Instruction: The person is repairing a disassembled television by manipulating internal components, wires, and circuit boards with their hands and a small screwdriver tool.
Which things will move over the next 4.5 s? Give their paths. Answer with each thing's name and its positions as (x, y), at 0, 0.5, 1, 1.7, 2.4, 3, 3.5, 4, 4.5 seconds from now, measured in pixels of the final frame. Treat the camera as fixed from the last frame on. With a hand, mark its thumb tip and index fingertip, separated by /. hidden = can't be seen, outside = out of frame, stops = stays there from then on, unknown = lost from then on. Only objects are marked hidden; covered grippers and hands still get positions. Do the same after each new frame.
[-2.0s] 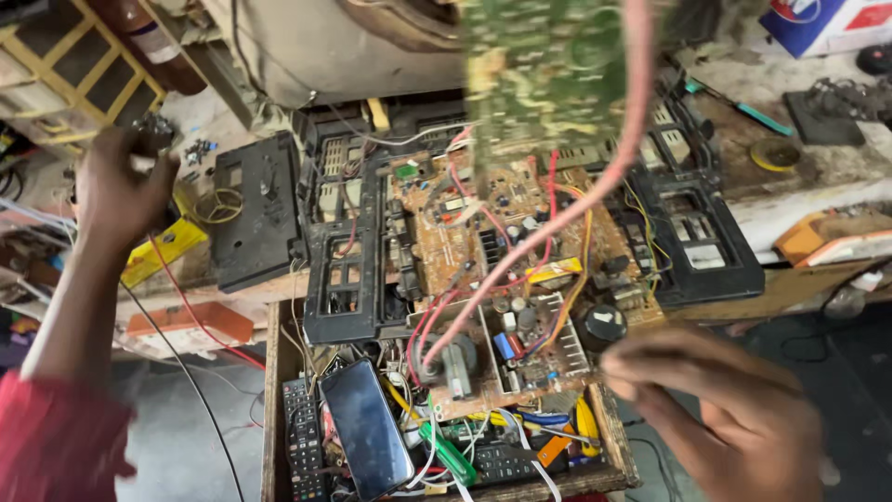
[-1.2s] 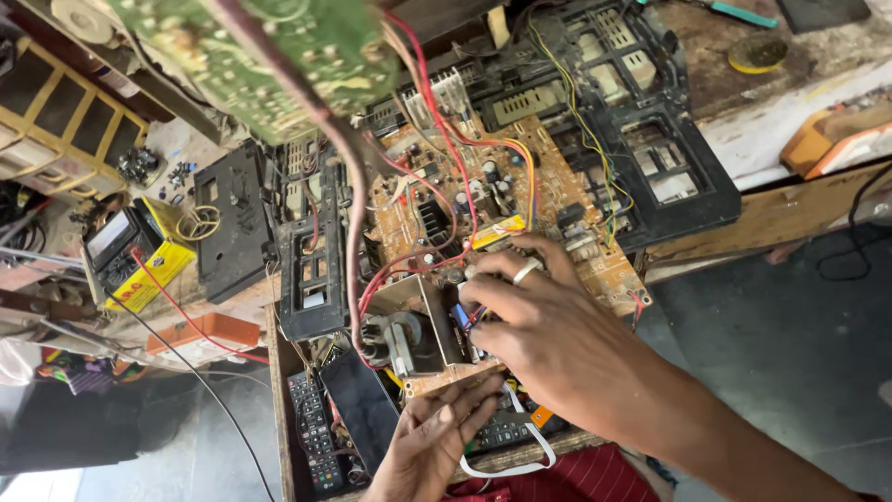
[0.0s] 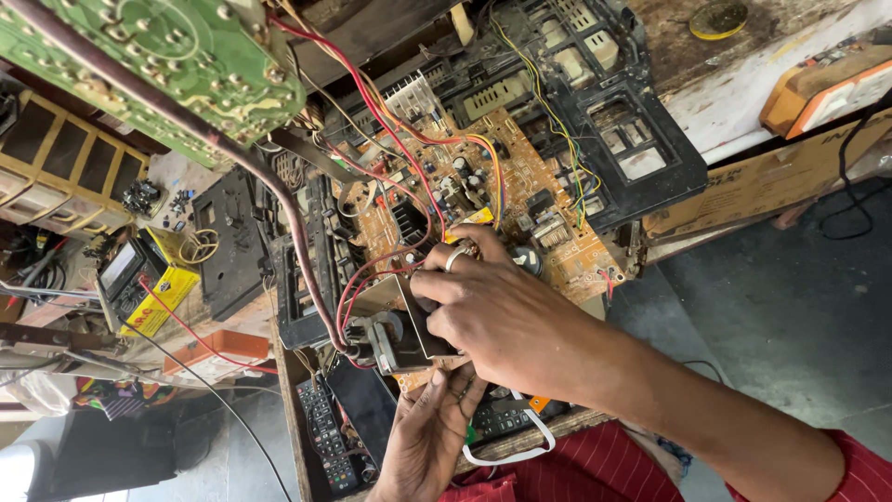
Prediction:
left hand: (435, 374)/(454, 353) (436, 373)/(452, 353) (434, 372)/(443, 343) (432, 375)/(446, 356) (431, 378)/(444, 364) (417, 376)/(394, 336) (416, 378)/(387, 311) (389, 362)/(350, 301) (371, 342)/(341, 295)
right hand: (454, 340)/(460, 345) (446, 331)/(449, 337) (472, 323)/(462, 333) (468, 335)/(443, 336) (573, 307)/(543, 305) (699, 206)/(700, 182) (624, 262)/(623, 248) (616, 281)/(613, 259) (596, 291)/(594, 262)

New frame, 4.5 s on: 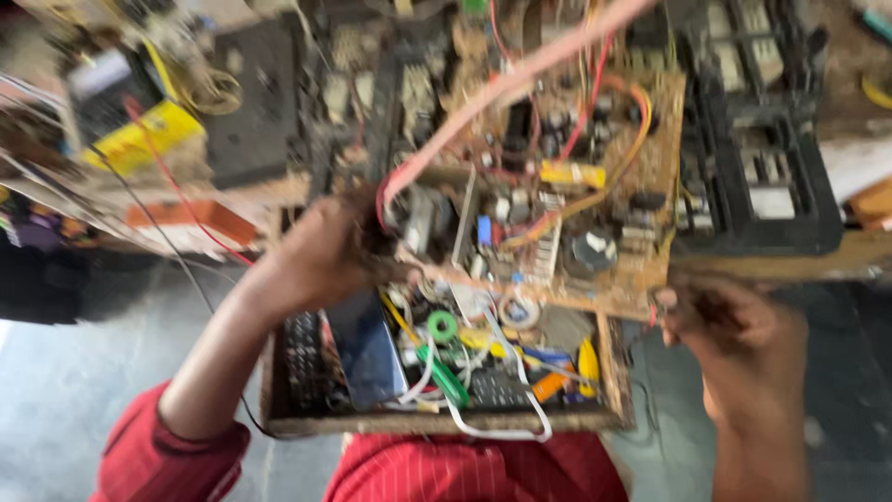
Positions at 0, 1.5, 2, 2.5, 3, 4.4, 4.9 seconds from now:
metal tweezers: hidden (514, 354) (516, 359) (496, 364) (499, 342) (517, 260) (505, 231)
left hand: (411, 276)/(388, 211) (454, 421)/(460, 402) (468, 382)/(473, 364) (476, 350)/(485, 352) (389, 314)/(416, 306) (451, 289)/(435, 316) (451, 291)/(438, 308)
right hand: (666, 308)/(672, 278) (558, 372)/(548, 362) (547, 381)/(564, 374) (487, 367)/(492, 356) (512, 367)/(507, 339) (508, 266)/(507, 237) (488, 248)/(492, 224)

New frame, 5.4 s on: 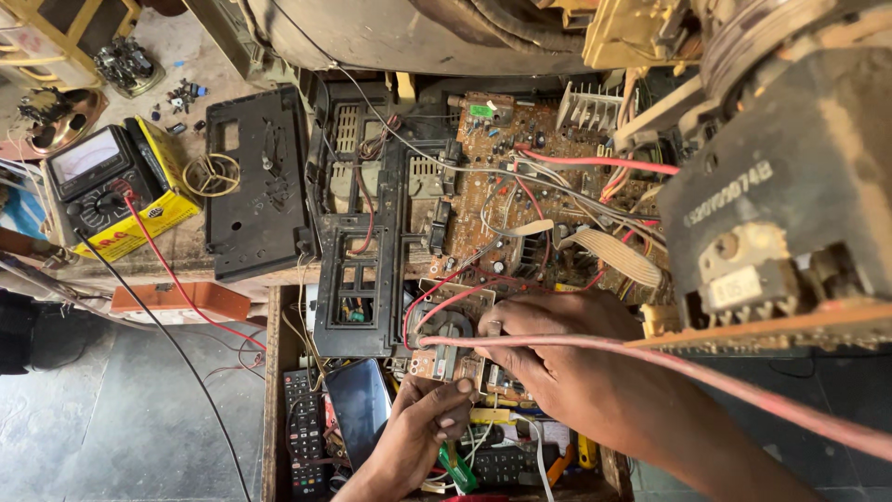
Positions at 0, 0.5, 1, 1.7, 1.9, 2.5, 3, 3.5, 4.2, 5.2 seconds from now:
metal tweezers: hidden hidden hidden (581, 376) (579, 420) (600, 453) (596, 482) (590, 466) (527, 322) (549, 326)
left hand: (463, 386)/(454, 401) (463, 381)/(473, 403) (465, 383)/(456, 400) (492, 437)/(493, 418) (496, 445)/(496, 428) (523, 473)/(520, 476) outside (514, 480)/(515, 499) (478, 384)/(475, 379) (476, 379)/(475, 382)
right hand: (487, 354)/(502, 342) (489, 363)/(498, 351) (497, 378)/(489, 347) (581, 396)/(581, 368) (586, 435)/(585, 413) (613, 479)/(611, 458) outside/(591, 489) (591, 492)/(584, 468) (514, 364)/(523, 341) (532, 360)/(538, 345)

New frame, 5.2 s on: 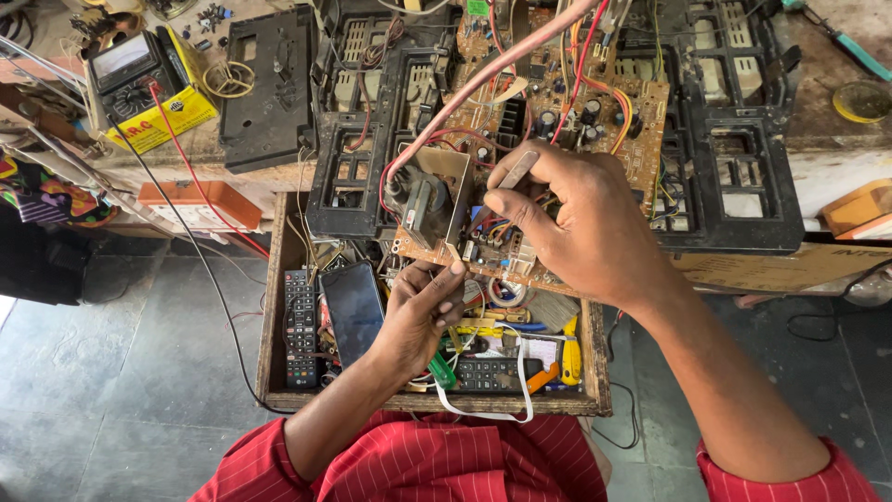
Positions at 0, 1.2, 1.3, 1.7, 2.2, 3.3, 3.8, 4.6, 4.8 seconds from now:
left hand: (456, 269)/(456, 275) (454, 266)/(458, 281) (454, 266)/(457, 280) (453, 265)/(449, 283) (454, 267)/(449, 276) (453, 266)/(434, 286) (465, 293)/(461, 291) (474, 257)/(443, 217) (478, 238)/(459, 193)

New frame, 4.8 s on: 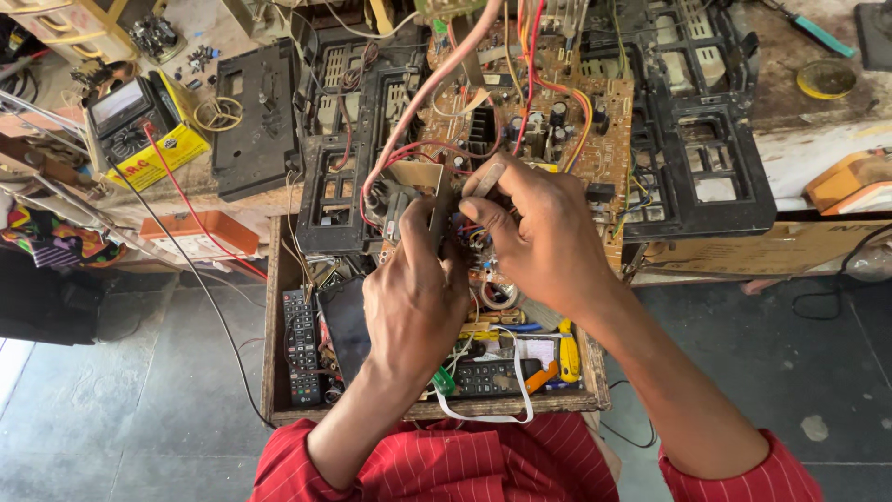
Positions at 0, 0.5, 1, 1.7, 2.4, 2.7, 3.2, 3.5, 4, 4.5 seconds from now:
metal tweezers: (481, 185) (488, 187) (492, 188) (584, 296) (550, 301) (541, 303) (528, 305) (521, 315) (509, 331) (497, 347)
left hand: (455, 242)/(430, 201) (452, 259)/(445, 225) (451, 251)/(446, 227) (457, 254)/(450, 246) (424, 301)/(430, 291) (449, 350)/(458, 344) (352, 297)/(354, 284) (326, 330)/(339, 316) (359, 346)/(368, 339) (427, 391)/(438, 384)
right hand: (466, 203)/(476, 192) (471, 205)/(481, 193) (480, 208)/(487, 196) (563, 299)/(576, 282) (482, 396)/(478, 350) (472, 396)/(470, 382) (550, 330)/(543, 316) (493, 385)/(490, 375) (538, 360)/(526, 344) (523, 360)/(521, 345)

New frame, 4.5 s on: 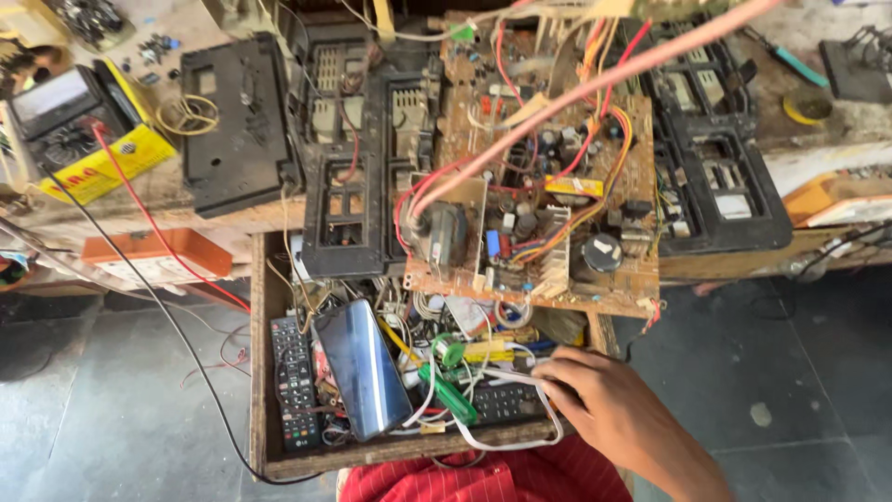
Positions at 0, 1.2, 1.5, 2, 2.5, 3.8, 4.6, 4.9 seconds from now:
metal tweezers: (513, 375) (520, 232) (505, 232) (488, 249) hidden (572, 323) (563, 409) (580, 371)
left hand: (465, 440)/(473, 430) (491, 362)/(498, 379) (489, 360)/(499, 382) (486, 357)/(498, 382) (485, 357)/(492, 381) (493, 351)/(503, 343) (515, 415)/(502, 425) (478, 341)/(487, 338)
right hand: (544, 388)/(538, 371) (512, 257)/(532, 232) (497, 257)/(501, 232) (484, 272)/(489, 243) (490, 280)/(494, 254) (596, 313)/(603, 293) (531, 421)/(523, 407) (544, 382)/(537, 376)

